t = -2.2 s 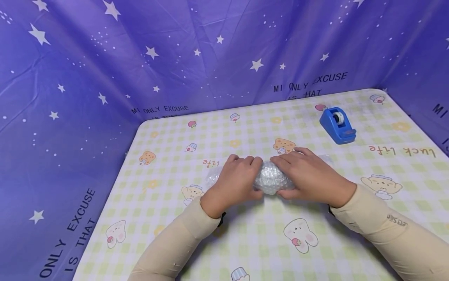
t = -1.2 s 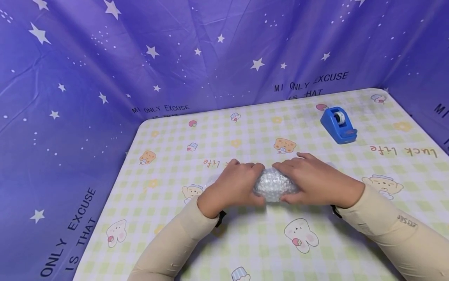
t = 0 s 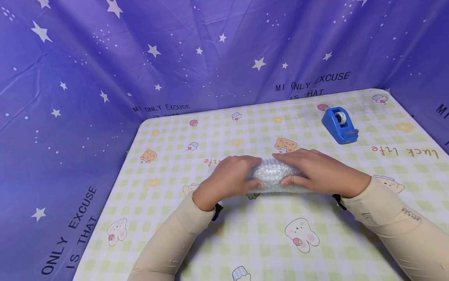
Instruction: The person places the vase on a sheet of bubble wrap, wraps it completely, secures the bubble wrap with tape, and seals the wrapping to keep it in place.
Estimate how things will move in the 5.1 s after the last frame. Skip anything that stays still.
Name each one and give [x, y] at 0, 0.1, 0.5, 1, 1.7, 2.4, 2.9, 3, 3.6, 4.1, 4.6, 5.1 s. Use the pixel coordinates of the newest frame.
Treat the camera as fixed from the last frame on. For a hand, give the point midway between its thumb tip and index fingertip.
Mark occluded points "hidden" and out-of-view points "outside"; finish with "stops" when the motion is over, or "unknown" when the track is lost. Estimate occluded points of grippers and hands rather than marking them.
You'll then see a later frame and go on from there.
right hand: [283, 169] [283, 169] [286, 166] [290, 166] [288, 172] [289, 174] [300, 155] [312, 143] [353, 130] [357, 128] stops

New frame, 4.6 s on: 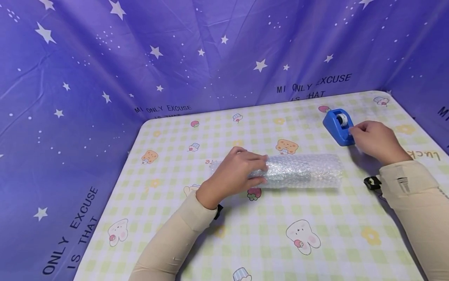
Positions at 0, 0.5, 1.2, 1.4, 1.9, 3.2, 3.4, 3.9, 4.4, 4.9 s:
piece of clear tape: hidden hidden hidden hidden [352, 132] [356, 138] [355, 139] [311, 144] [288, 164] [279, 172]
right hand: [361, 128] [360, 128] [360, 129] [359, 129] [363, 131] [367, 149] [367, 145] [318, 144] [296, 164] [285, 176]

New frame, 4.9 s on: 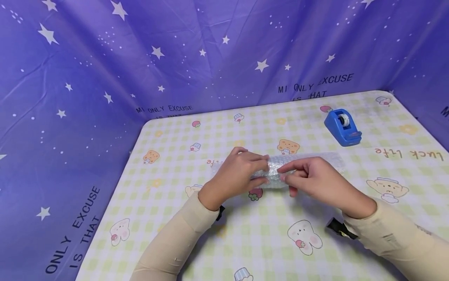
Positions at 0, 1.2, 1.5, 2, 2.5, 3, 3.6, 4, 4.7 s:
right hand: [286, 176] [285, 177] [287, 176] [287, 177] [288, 179] [297, 175] [289, 182] [288, 184] [286, 201]

